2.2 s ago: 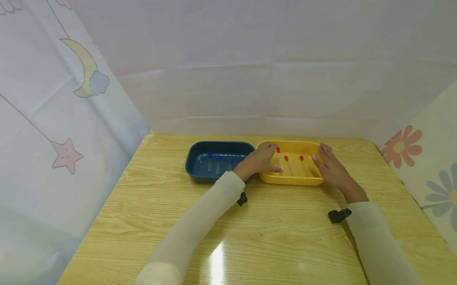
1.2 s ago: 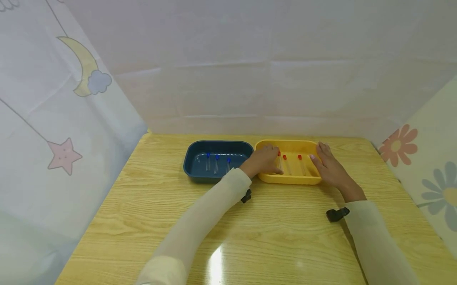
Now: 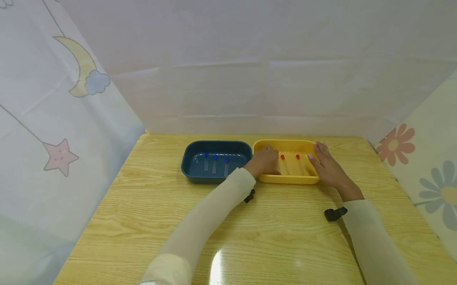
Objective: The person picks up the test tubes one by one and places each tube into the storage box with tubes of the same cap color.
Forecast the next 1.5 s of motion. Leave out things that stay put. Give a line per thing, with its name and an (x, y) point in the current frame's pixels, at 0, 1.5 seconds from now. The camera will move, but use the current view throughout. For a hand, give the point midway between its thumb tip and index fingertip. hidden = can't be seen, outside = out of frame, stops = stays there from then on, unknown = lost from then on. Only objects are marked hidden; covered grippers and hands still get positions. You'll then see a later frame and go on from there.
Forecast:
left hand: (284, 166) (287, 155)

